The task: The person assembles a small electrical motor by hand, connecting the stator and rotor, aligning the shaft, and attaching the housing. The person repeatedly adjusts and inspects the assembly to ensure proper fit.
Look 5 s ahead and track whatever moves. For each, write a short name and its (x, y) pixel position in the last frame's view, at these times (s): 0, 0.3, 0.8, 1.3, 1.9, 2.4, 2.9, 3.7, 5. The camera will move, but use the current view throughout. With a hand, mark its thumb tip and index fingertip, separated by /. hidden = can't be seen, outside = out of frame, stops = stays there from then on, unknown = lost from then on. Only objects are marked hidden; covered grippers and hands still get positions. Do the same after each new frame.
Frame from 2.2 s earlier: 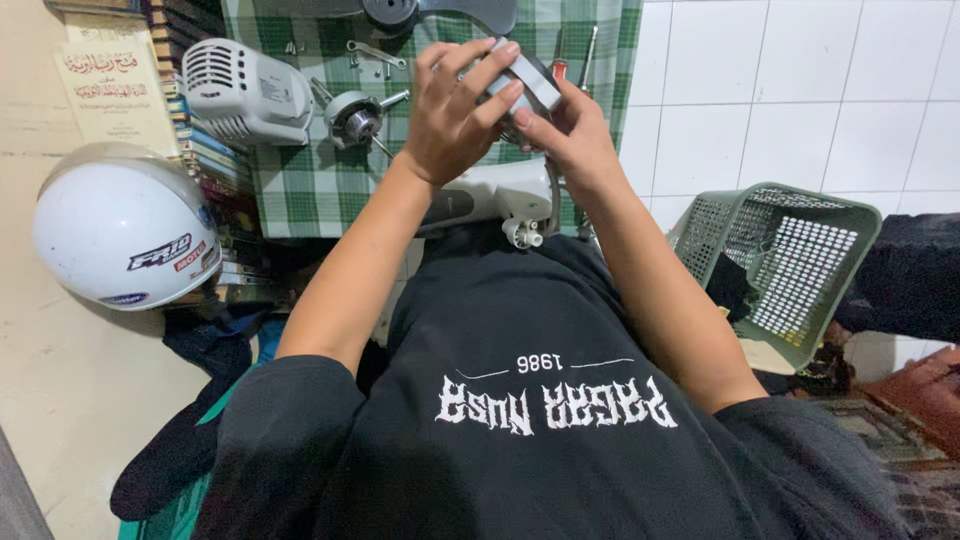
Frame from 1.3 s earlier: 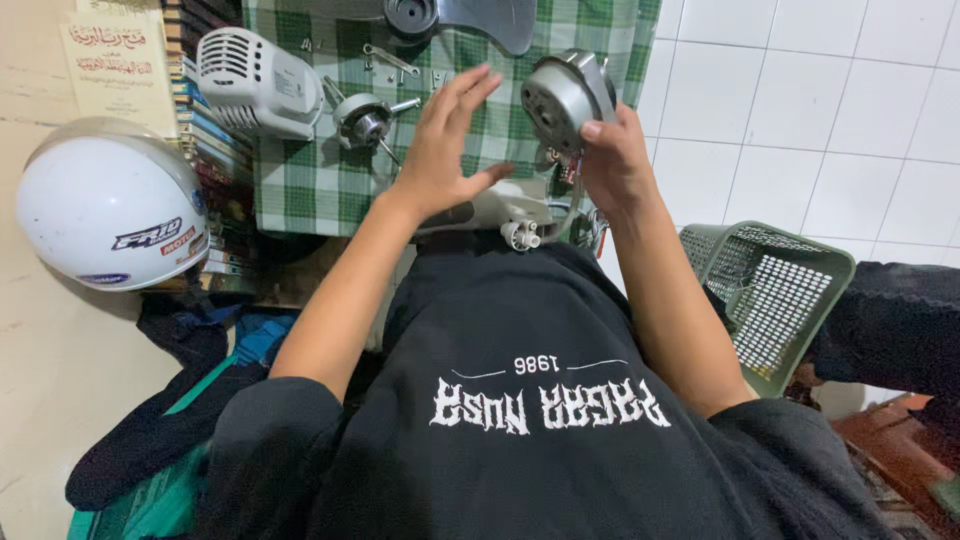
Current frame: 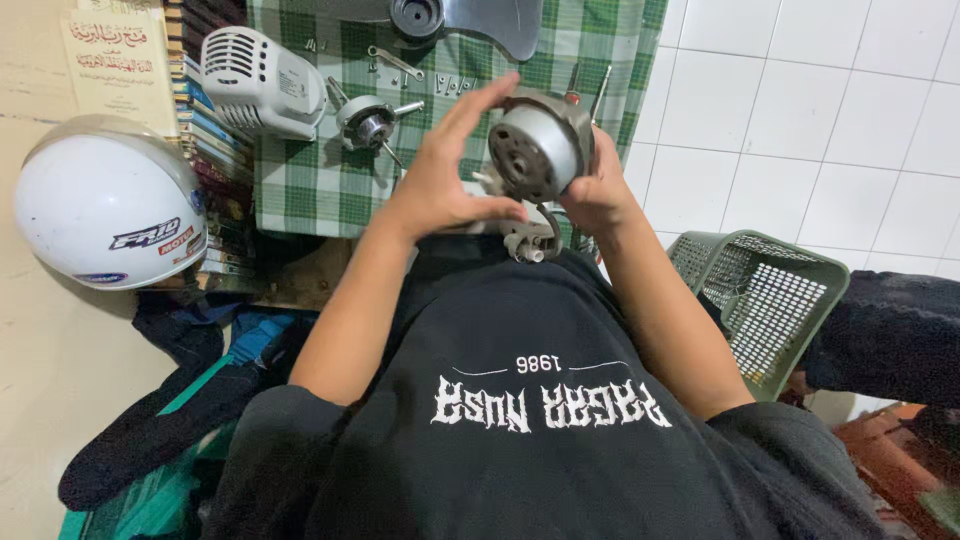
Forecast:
round metal motor stator housing: (538, 145) (523, 143) (491, 145) (484, 145) (508, 185) (502, 194) (482, 183) (488, 201) (481, 125)
grey plastic fan stand with pivot neck: (492, 222) (492, 222) (492, 222) (492, 222) (492, 222) (492, 222) (492, 222) (543, 207) (498, 204)
left hand: (530, 222)/(514, 77) (489, 210)/(530, 83) (504, 203)/(507, 106) (457, 188)/(507, 84) (477, 167)/(532, 138) (479, 187)/(523, 159) (445, 199)/(509, 149) (439, 210)/(517, 177) (461, 130)/(501, 91)
right hand: (576, 192)/(535, 110) (592, 136)/(520, 115) (549, 114)/(499, 125) (523, 186)/(478, 123) (521, 238)/(474, 152) (529, 239)/(471, 165) (536, 252)/(524, 182) (542, 231)/(534, 200) (550, 188)/(551, 156)

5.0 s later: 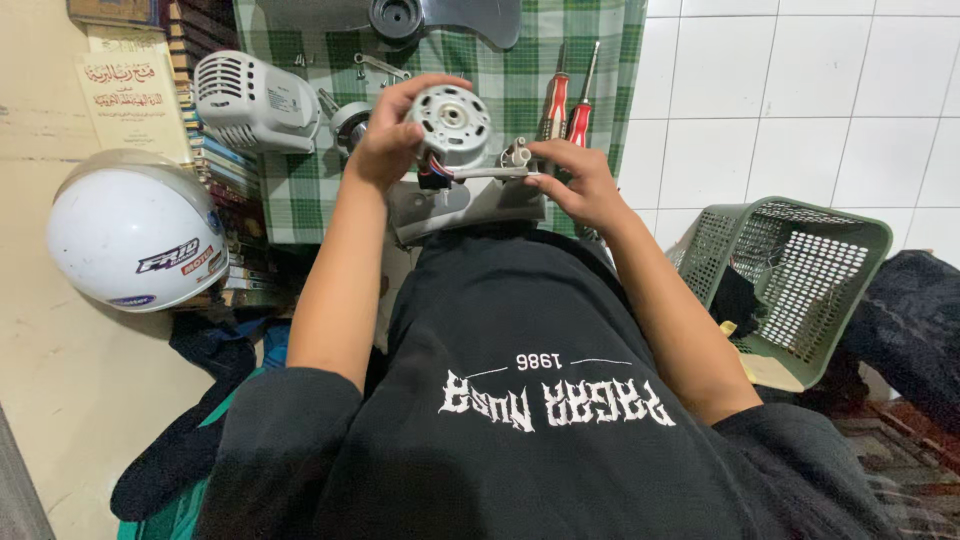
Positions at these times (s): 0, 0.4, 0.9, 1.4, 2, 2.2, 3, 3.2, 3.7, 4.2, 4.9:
round metal motor stator housing: (449, 125) (390, 144) (403, 154) (416, 160) (430, 145) (433, 136) (415, 159) (414, 164) (431, 150) (434, 149) (439, 153)
grey plastic fan stand with pivot neck: (468, 202) (467, 202) (397, 240) stops
small black and white wired component: hidden hidden hidden hidden hidden (411, 192) (358, 249) (351, 222) (377, 216) (428, 202) (434, 190)
left hand: (426, 132)/(467, 89) (413, 164)/(357, 116) (442, 178)/(363, 138) (411, 226)/(349, 153) (476, 209)/(460, 169) (425, 216)/(408, 176) (371, 269)/(345, 225) (369, 242)/(335, 203) (376, 242)/(363, 197) (406, 202)/(425, 193) (451, 194)/(454, 158)
right hand: (529, 181)/(527, 148) (530, 178)/(531, 139) (434, 228)/(416, 100) (433, 212)/(425, 109) (446, 204)/(438, 95) (449, 192)/(441, 85) (432, 208)/(411, 96) (435, 213)/(410, 105) (447, 196)/(435, 97) (436, 195)/(454, 87) (435, 206)/(461, 103)

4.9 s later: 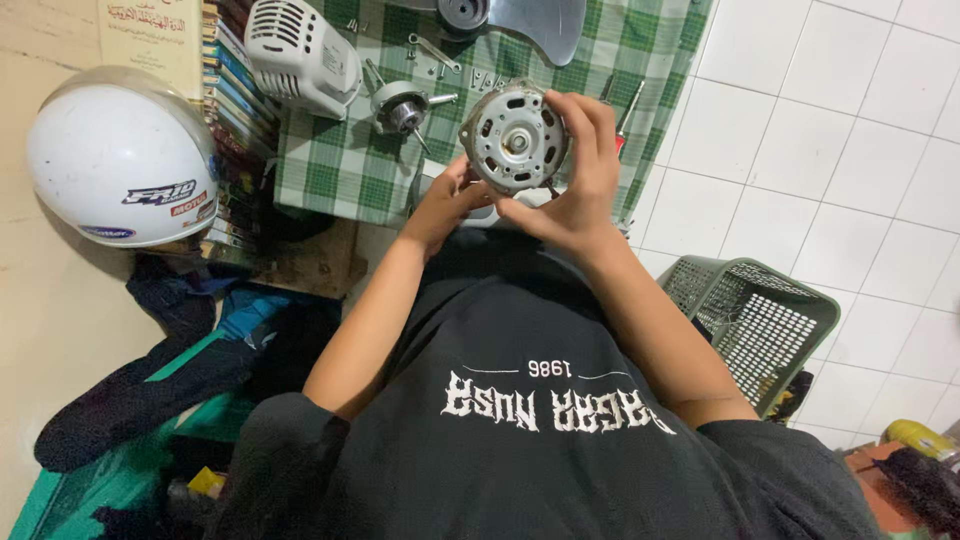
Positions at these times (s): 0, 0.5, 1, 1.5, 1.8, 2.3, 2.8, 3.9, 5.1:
round metal motor stator housing: (514, 139) (510, 142) (487, 161) (483, 160) (475, 158) (481, 149) (485, 153) (440, 200) (426, 215)
grey plastic fan stand with pivot neck: (477, 212) (477, 212) (477, 212) (477, 212) (477, 212) (528, 197) (518, 206) (497, 193) (509, 208)
left hand: (489, 186)/(494, 152) (440, 164)/(420, 87) (497, 230)/(496, 110) (499, 211)/(494, 114) (486, 210)/(491, 115) (483, 206)/(498, 112) (496, 208)/(503, 113) (460, 242)/(446, 159) (455, 247)/(413, 178)
right hand: (492, 191)/(554, 96) (489, 185)/(545, 98) (473, 213)/(517, 102) (486, 233)/(523, 94) (547, 264)/(555, 159) (550, 245)/(561, 198) (536, 243)/(551, 191) (544, 227)/(537, 213) (369, 104)/(394, 75)

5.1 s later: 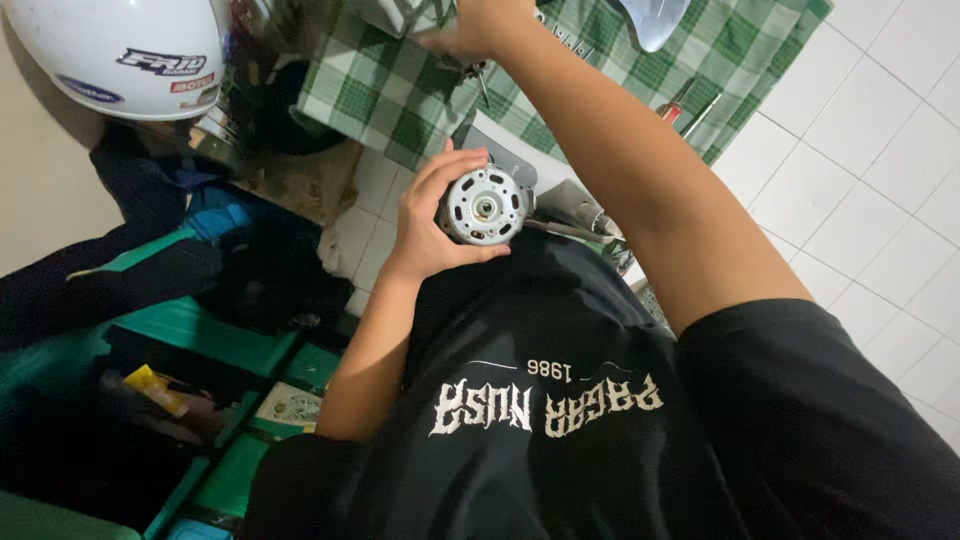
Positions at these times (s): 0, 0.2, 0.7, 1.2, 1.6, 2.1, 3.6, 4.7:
round metal motor stator housing: (485, 207) (485, 208) (487, 212) (496, 198) (501, 177) (507, 174) (502, 184) (555, 201)
rotor with shaft and metal end cap: (462, 51) (469, 50) (507, 23) (637, 183) (563, 130) stops
grey plastic fan stand with pivot neck: (533, 174) (533, 174) (533, 174) (533, 174) (533, 174) (533, 174) (516, 198) (491, 204)
left hand: (506, 246)/(481, 164) (506, 248)/(483, 165) (508, 255)/(490, 172) (520, 245)/(508, 160) (529, 232)/(518, 141) (533, 225)/(530, 138) (535, 227)/(532, 148) (591, 238)/(609, 170)
right hand: (428, 42)/(461, 13) (440, 45)/(468, 35) (545, 27)/(521, 9) (733, 87)/(730, 41) (671, 124)/(669, 82) (640, 221)/(621, 152) (600, 268)/(606, 213) (589, 249)/(604, 209)

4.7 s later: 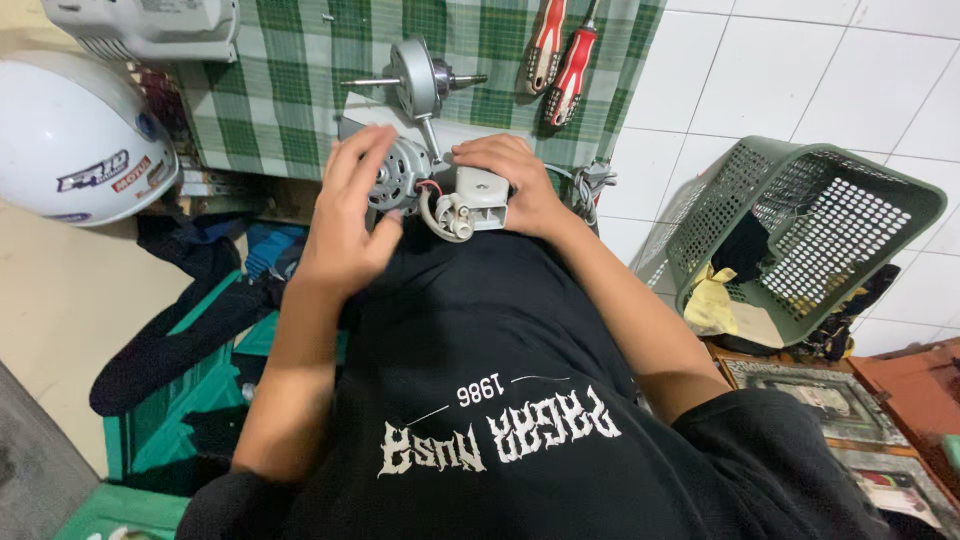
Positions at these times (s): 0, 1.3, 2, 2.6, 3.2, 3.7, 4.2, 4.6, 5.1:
round metal motor stator housing: (394, 175) hidden hidden hidden hidden (425, 216) hidden hidden hidden
grey plastic fan stand with pivot neck: (442, 154) (430, 158) (412, 142) (405, 140) (403, 146) (407, 146) (401, 140) stops
left hand: (410, 220)/(391, 138) (480, 215)/(438, 217) (520, 211)/(486, 218) (530, 214)/(512, 219) (531, 198)/(504, 215) (554, 182)/(549, 192) (501, 238)/(458, 213) (499, 233)/(449, 192) (504, 225)/(482, 179)
right hand: (461, 210)/(459, 162) (468, 208)/(462, 162) (469, 209)/(459, 156) (466, 203)/(456, 165) (469, 198)/(459, 169) (476, 195)/(464, 156) (469, 210)/(459, 159) (470, 205)/(459, 153) (467, 191)/(466, 160)

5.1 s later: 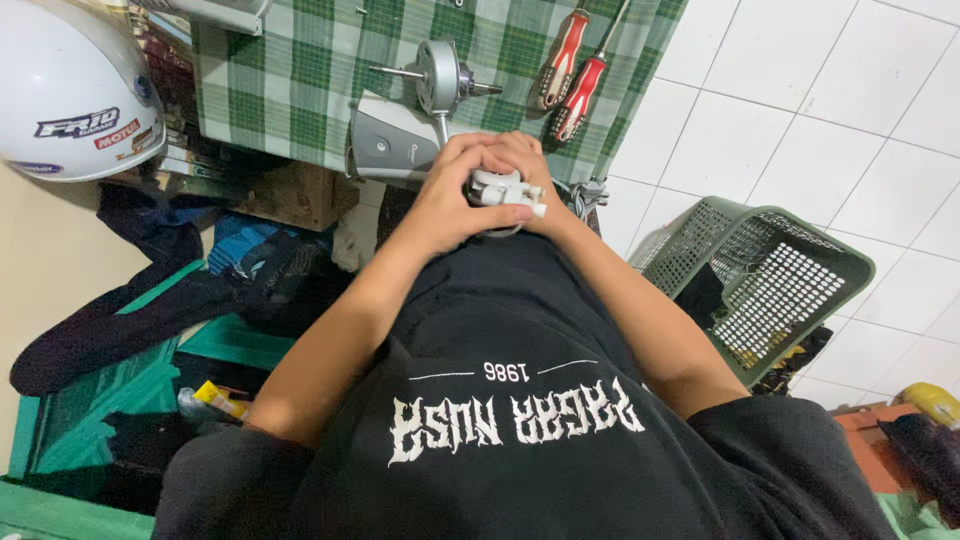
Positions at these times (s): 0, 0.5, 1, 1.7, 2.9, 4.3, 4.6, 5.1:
round metal motor stator housing: hidden hidden (439, 236) (418, 237) hidden (629, 215) stops
grey plastic fan stand with pivot neck: (420, 145) (417, 148) (420, 164) (421, 160) (437, 132) (391, 141) (396, 143) (383, 143)
left hand: (521, 217)/(503, 176) (495, 239)/(484, 150) (445, 266)/(437, 194) (431, 265)/(407, 201) (593, 245)/(697, 178) (536, 216)/(527, 163) (562, 171)/(536, 174) (488, 165)/(510, 157)
right hand: (481, 193)/(483, 165) (481, 199)/(479, 161) (481, 218)/(471, 163) (477, 214)/(472, 150) (523, 265)/(622, 169) (568, 250)/(651, 158) (569, 244)/(650, 154) (569, 247)/(657, 160)

